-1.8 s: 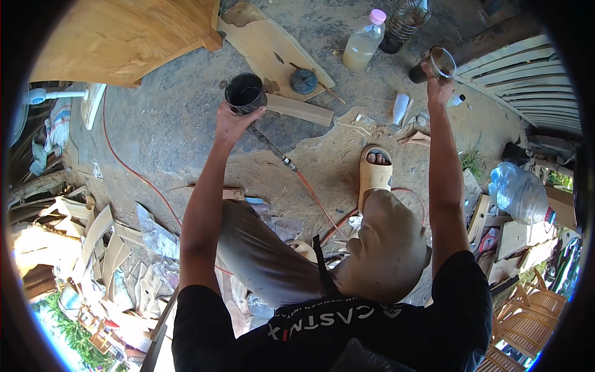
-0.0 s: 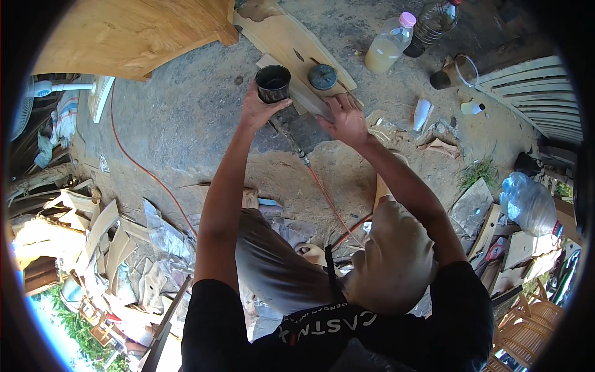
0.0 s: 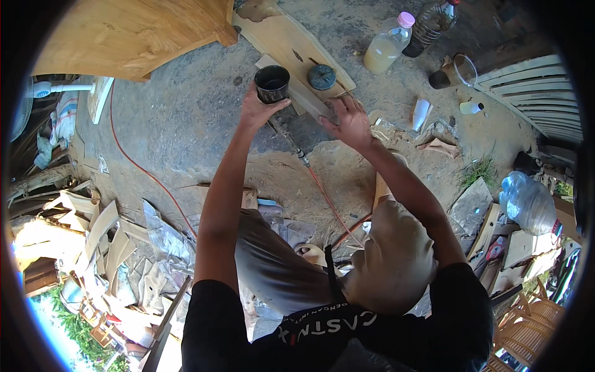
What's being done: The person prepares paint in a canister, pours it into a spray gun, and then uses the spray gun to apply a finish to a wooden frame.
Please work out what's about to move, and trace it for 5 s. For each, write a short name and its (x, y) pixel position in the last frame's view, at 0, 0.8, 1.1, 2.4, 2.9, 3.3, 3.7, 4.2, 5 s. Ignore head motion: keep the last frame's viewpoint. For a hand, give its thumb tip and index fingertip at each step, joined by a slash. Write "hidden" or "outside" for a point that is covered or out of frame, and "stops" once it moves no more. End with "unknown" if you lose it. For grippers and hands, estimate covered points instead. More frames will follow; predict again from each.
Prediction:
small white plastic bottle: (470, 108) (470, 106) (471, 113) (360, 100) (361, 106) (334, 89) (311, 75) (328, 83) (299, 64)
small black bottle cap: (482, 107) (478, 104) (478, 108) hidden (247, 111) (229, 98) (241, 105) (245, 94) (251, 80)
left hand: (290, 102)/(270, 79) (279, 107)/(252, 73) (244, 96)/(218, 78) (243, 89)/(241, 78) (250, 117)/(256, 104) (239, 105)/(238, 91) (255, 107)/(254, 90) (237, 208)/(243, 196) (268, 80)/(252, 50)
right hand: (324, 120)/(331, 101) (457, 100)/(470, 108) (461, 109)/(470, 111) (360, 109)/(364, 89) (364, 113)/(367, 95) (336, 98)/(339, 76) (315, 86)/(315, 62) (332, 93)/(333, 71) (314, 71)/(300, 49)

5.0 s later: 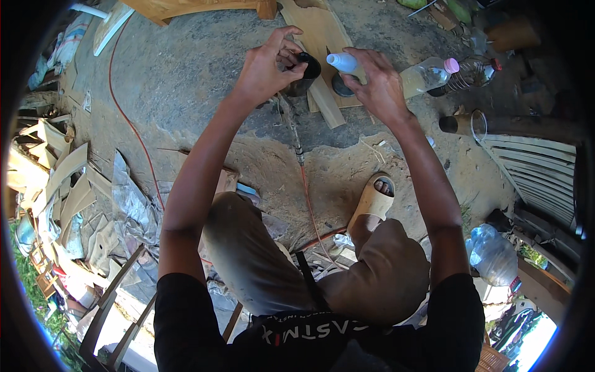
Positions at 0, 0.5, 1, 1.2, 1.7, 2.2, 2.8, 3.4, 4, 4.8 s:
small white plastic bottle: (345, 63) (333, 54) (329, 53) (328, 53) (330, 55) (332, 57) (324, 55) stops
right hand: (349, 76)/(347, 50) (346, 65)/(336, 43) (344, 62)/(332, 41) (342, 61)/(330, 39) (341, 66)/(333, 43) (342, 69)/(336, 46) (337, 65)/(327, 44) (338, 65)/(325, 44) (337, 65)/(328, 45) (326, 67)/(324, 44)

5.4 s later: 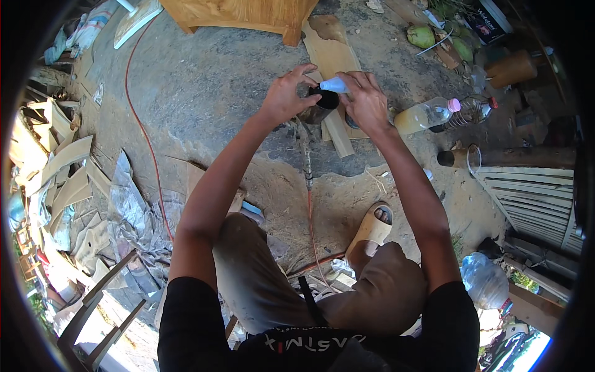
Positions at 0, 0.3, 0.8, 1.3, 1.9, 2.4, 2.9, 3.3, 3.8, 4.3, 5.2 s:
small white plastic bottle: (336, 86) (336, 85) (338, 87) (348, 90) (349, 94) (345, 96) (343, 96) (344, 95) (380, 113) (418, 145) (419, 146)
small black bottle cap: (313, 90) (314, 90) (315, 91) hidden hidden hidden (336, 89) (342, 89) (386, 104) (425, 141) (430, 144)
left hand: (318, 97)/(315, 67) (318, 95)/(315, 65) (317, 96)/(314, 66) (308, 86)/(335, 71) (318, 82)/(344, 72) (308, 86)/(340, 66) (308, 86)/(336, 62) (315, 86)/(344, 64) (365, 109)/(378, 76) (318, 119)/(307, 84) (323, 133)/(315, 99)
right hand: (346, 96)/(341, 74) (347, 96)/(340, 75) (347, 97)/(343, 76) (349, 102)/(348, 81) (346, 104)/(347, 83) (343, 106)/(343, 88) (340, 107)/(340, 89) (340, 106)/(341, 89) (358, 118)/(367, 100) (404, 145)/(417, 139) (379, 146)/(384, 144)

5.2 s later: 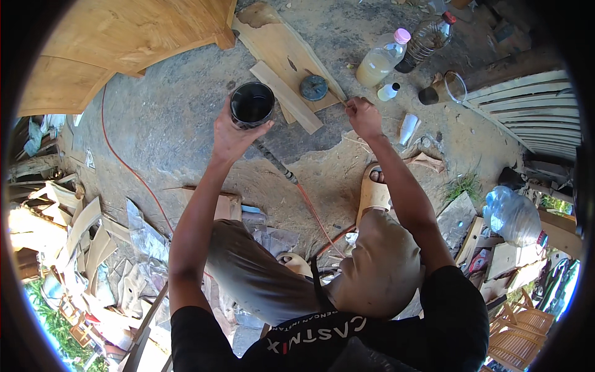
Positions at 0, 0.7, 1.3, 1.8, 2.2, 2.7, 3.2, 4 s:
spray gun with black paint canister: (252, 107) (270, 119) (264, 120) (255, 119) (233, 117) (228, 125) (215, 190) hidden
thin wooden stirring stick: (330, 92) (256, 129) (258, 114) (290, 111) (308, 102) (296, 94) hidden hidden
round blue-gray canister lid: (313, 88) (313, 88) (313, 88) (313, 88) (313, 88) (312, 87) (112, 188) hidden
orange-red air hose: (312, 211) (313, 224) (313, 224) (311, 222) (310, 214) (318, 215) (331, 258) outside
left hand: (271, 123)/(250, 94) (284, 139)/(253, 100) (280, 139)/(250, 102) (271, 138)/(241, 103) (254, 131)/(224, 105) (251, 139)/(210, 108) (244, 205)/(172, 178) unknown
right hand: (346, 109)/(351, 104) (305, 110)/(302, 107) (295, 102)/(293, 98) (331, 102)/(324, 94) (331, 112)/(328, 110) (302, 96)/(309, 73) (149, 239)/(75, 176) unknown

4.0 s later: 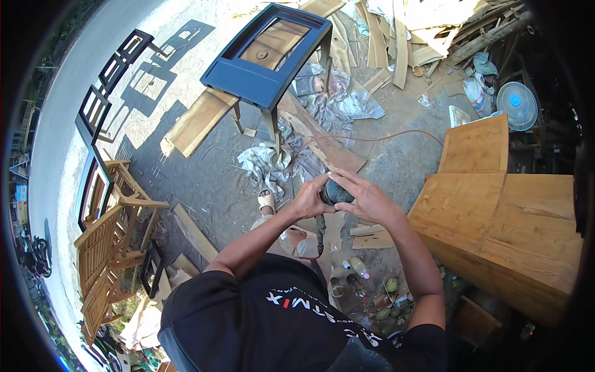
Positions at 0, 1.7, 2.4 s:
spray gun with black paint canister: (332, 194) (182, 169) (321, 114)
round blue-gray canister lid: (338, 190) (176, 151) (326, 97)
orange-red air hose: (372, 139) (253, 238) (336, 213)
left hand: (337, 211)/(338, 175) (231, 215)/(238, 211) (326, 188)/(328, 189)
right hand: (343, 210)/(333, 179) (188, 203)/(191, 199) (307, 152)/(310, 154)

